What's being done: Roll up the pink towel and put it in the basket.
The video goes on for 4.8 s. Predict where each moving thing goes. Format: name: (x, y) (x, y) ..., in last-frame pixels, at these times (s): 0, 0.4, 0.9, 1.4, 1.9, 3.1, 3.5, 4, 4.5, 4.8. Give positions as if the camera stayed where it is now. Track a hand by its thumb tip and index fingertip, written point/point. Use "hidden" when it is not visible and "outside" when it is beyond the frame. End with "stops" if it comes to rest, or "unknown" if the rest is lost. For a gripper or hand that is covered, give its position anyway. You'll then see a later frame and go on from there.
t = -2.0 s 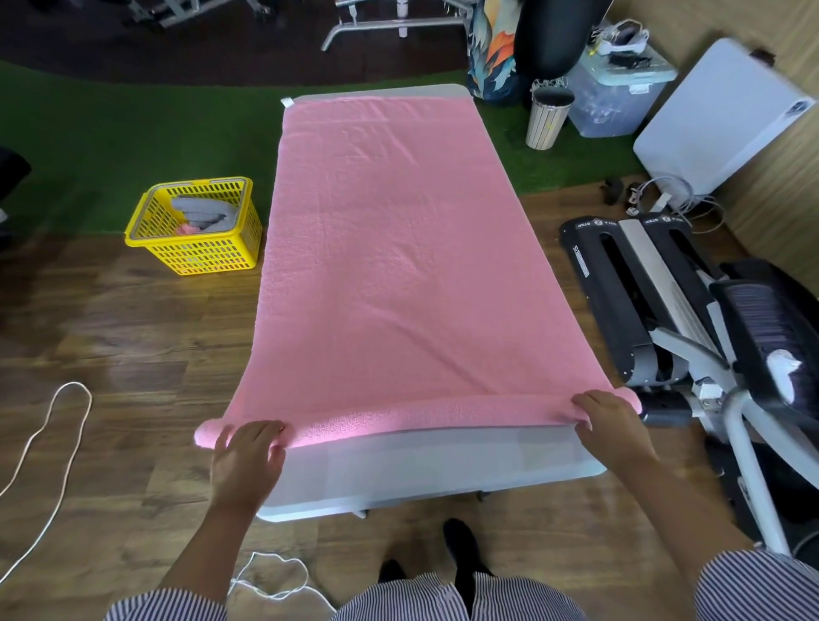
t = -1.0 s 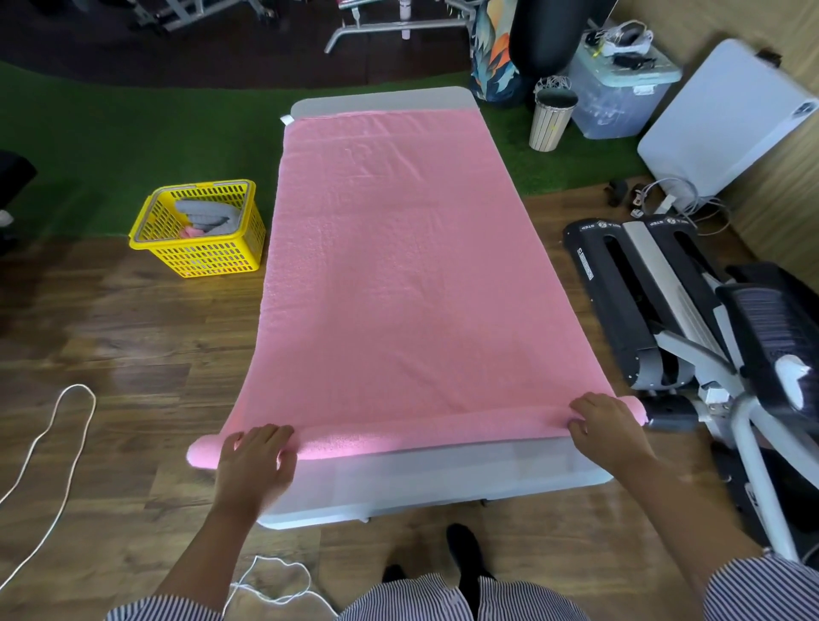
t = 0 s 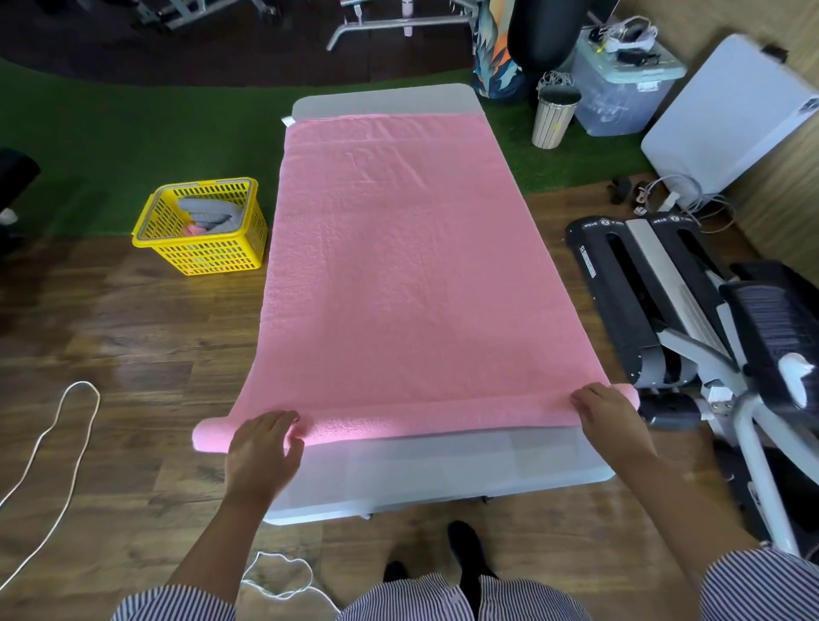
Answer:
large pink terry towel: (412, 284) (411, 287) (411, 286) (412, 290) (410, 289) (413, 301) stops
left hand: (292, 436)/(293, 425) (294, 434)/(296, 435) (295, 437)/(296, 430) (288, 434)/(294, 425) (294, 449)/(298, 422) (307, 445)/(313, 424) (312, 451)/(320, 431) (306, 441)/(307, 431) (312, 451)/(312, 432) (311, 449)/(307, 432)
right hand: (587, 410)/(579, 406) (590, 422)/(577, 406) (581, 406)/(571, 393) (588, 413)/(571, 404) (584, 423)/(575, 397) (580, 417)/(568, 400) (574, 428)/(563, 408) (571, 406)/(562, 393) (576, 402)/(567, 392) (565, 406)/(561, 395)

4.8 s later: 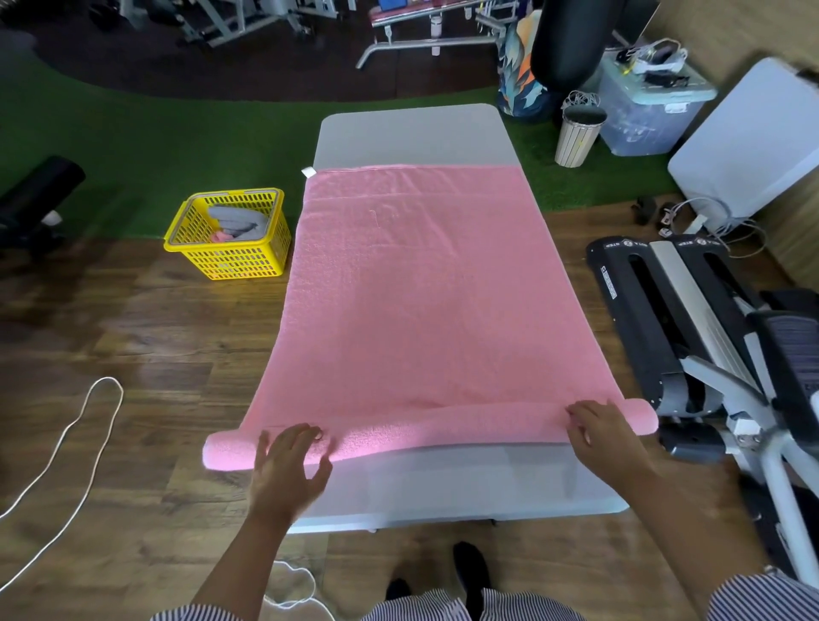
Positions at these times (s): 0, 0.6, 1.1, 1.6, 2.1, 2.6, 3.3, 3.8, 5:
large pink terry towel: (429, 320) (428, 323) (430, 337) (428, 335) (425, 335) (424, 335) (424, 340) (426, 343) (428, 348)
left hand: (322, 459)/(319, 441) (312, 461)/(324, 424) (322, 454)/(335, 434) (331, 465)/(344, 444) (343, 479)/(349, 435) (329, 454)/(330, 438) (319, 459)/(338, 430) (325, 476)/(340, 437) (341, 461)/(344, 429)
right hand: (578, 431)/(575, 419) (576, 440)/(561, 413) (562, 436)/(555, 428) (558, 442)/(554, 434) (560, 440)/(557, 423) (567, 426)/(564, 408) (571, 430)/(561, 416) (569, 433)/(559, 427) (577, 438)/(565, 417)

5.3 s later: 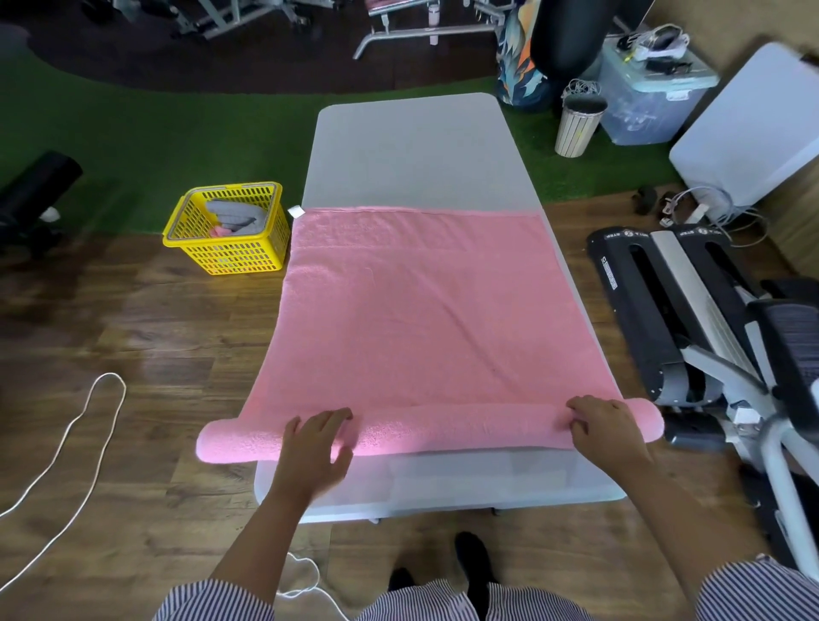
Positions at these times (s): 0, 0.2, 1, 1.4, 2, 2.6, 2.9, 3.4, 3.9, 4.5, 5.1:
large pink terry towel: (429, 343) (433, 347) (427, 352) (428, 353) (428, 351) (427, 360) (427, 353) (436, 357) (431, 357) (432, 358) (432, 375)
left hand: (347, 446)/(350, 420) (358, 454)/(362, 427) (351, 461)/(356, 435) (353, 454)/(358, 429) (353, 447)/(365, 417) (354, 446)/(367, 421) (354, 479)/(368, 423) (360, 460)/(380, 420) (344, 466)/(344, 414) (333, 435)/(335, 410) (330, 439)/(326, 416)
right hand: (584, 420)/(573, 409) (599, 421)/(584, 407) (586, 443)/(579, 421) (581, 437)/(570, 416) (573, 413)/(565, 403) (572, 426)/(562, 402) (571, 440)/(562, 402) (600, 433)/(582, 408) (577, 435)/(565, 401) (580, 422)/(567, 398) (579, 420)/(569, 399)

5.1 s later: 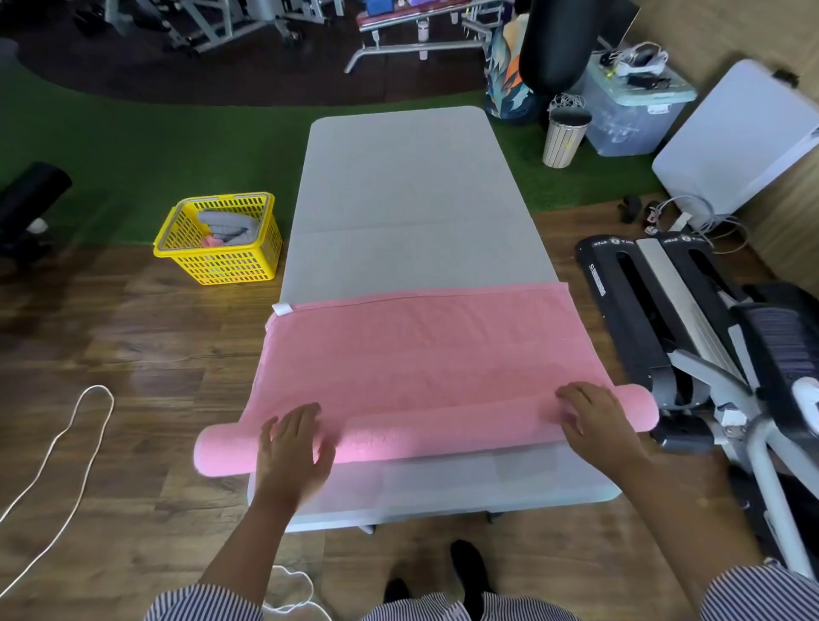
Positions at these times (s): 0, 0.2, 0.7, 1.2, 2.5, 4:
large pink terry towel: (425, 380) (426, 376) (427, 383) (428, 396) (423, 405) (434, 433)
left hand: (324, 445)/(320, 423) (337, 462)/(329, 424) (317, 457)/(330, 417) (346, 454)/(354, 422) (335, 470)/(331, 440) (327, 472)/(327, 441)
right hand: (569, 422)/(560, 402) (562, 448)/(556, 407) (558, 423)/(547, 397) (537, 422)/(528, 400) (564, 430)/(559, 398) (564, 432)/(559, 404)

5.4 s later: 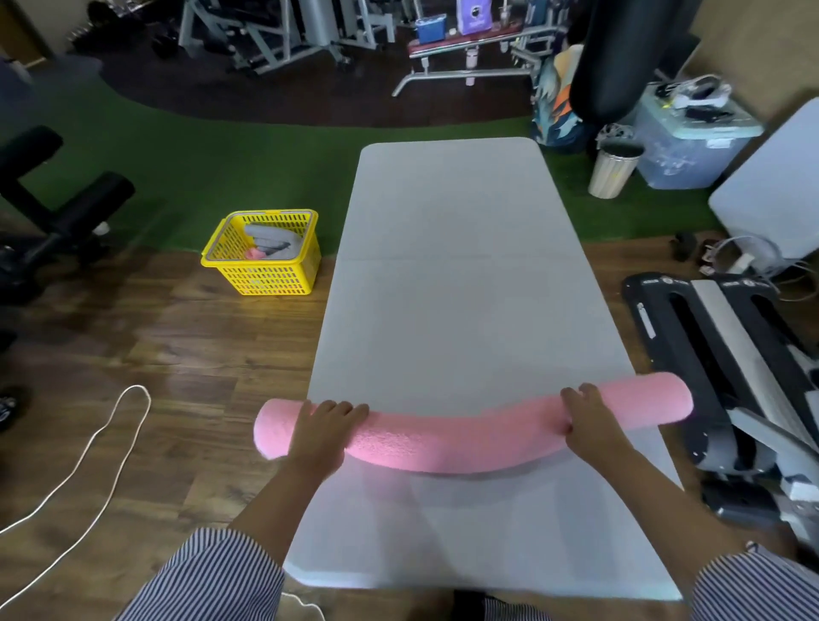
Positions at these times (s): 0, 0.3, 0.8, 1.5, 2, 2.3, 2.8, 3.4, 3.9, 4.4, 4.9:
large pink terry towel: (467, 443) (458, 447) (444, 437) (402, 417) (405, 425) (401, 438) (340, 395) (213, 336) (207, 285) (198, 238) (211, 223)
left hand: (320, 461)/(358, 422) (346, 416)/(383, 389) (354, 400)/(376, 350) (366, 430)/(374, 356) (352, 449)/(366, 371) (342, 465)/(354, 402) (281, 418)/(283, 361) (150, 342)/(157, 300) (151, 278)/(160, 245) (154, 226)/(157, 205) (165, 209)/(179, 197)
right hand: (580, 431)/(568, 411) (503, 370)/(480, 352) (437, 369)/(456, 331) (409, 441)/(406, 359) (405, 451)/(399, 370) (395, 455)/(391, 391) (335, 416)/(324, 357) (196, 337)/(191, 293) (190, 276)/(188, 239) (185, 223)/(181, 198) (187, 203)/(212, 195)

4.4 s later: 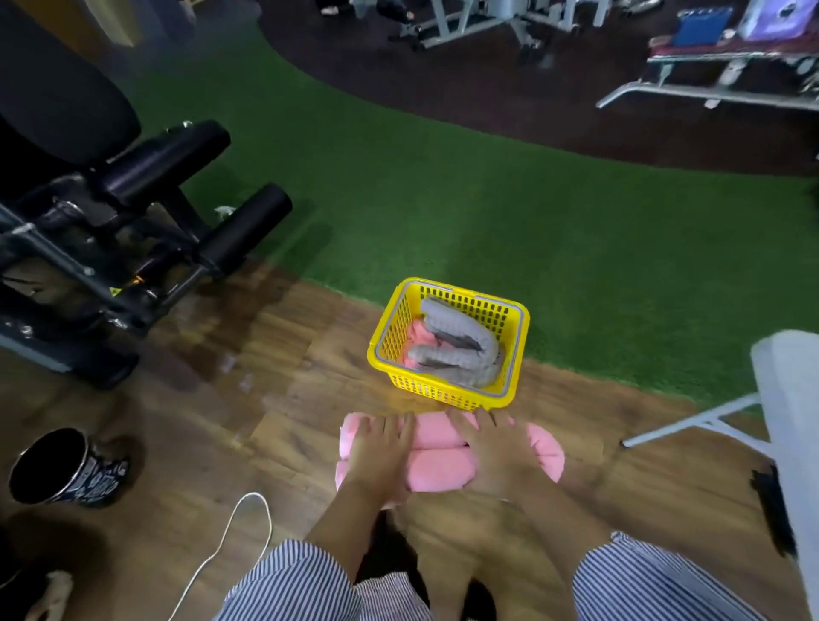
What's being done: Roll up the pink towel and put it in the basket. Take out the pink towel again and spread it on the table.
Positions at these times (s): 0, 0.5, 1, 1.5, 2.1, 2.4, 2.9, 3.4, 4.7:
large pink terry towel: (443, 453) (430, 367) (455, 358) (451, 379) (447, 383) (441, 381) (441, 381) (441, 381) hidden
thin light pink towel: (420, 337) (420, 337) (420, 337) (420, 337) (420, 337) (427, 337) (426, 338) (425, 323) (419, 171)
left hand: (403, 471)/(407, 412) (387, 363)/(401, 328) (426, 359)/(437, 331) (431, 379)/(445, 353) (436, 368)/(438, 352) (420, 334)/(422, 324) (419, 330)/(423, 325) (412, 320)/(416, 315) (429, 63)/(428, 70)
right hand: (461, 485)/(450, 409) (428, 371)/(452, 338) (457, 365)/(470, 341) (455, 387)/(460, 361) (449, 383)/(456, 364) (433, 343)/(441, 340) (434, 338)/(431, 336) (438, 324)/(438, 321) (441, 115)/(439, 117)

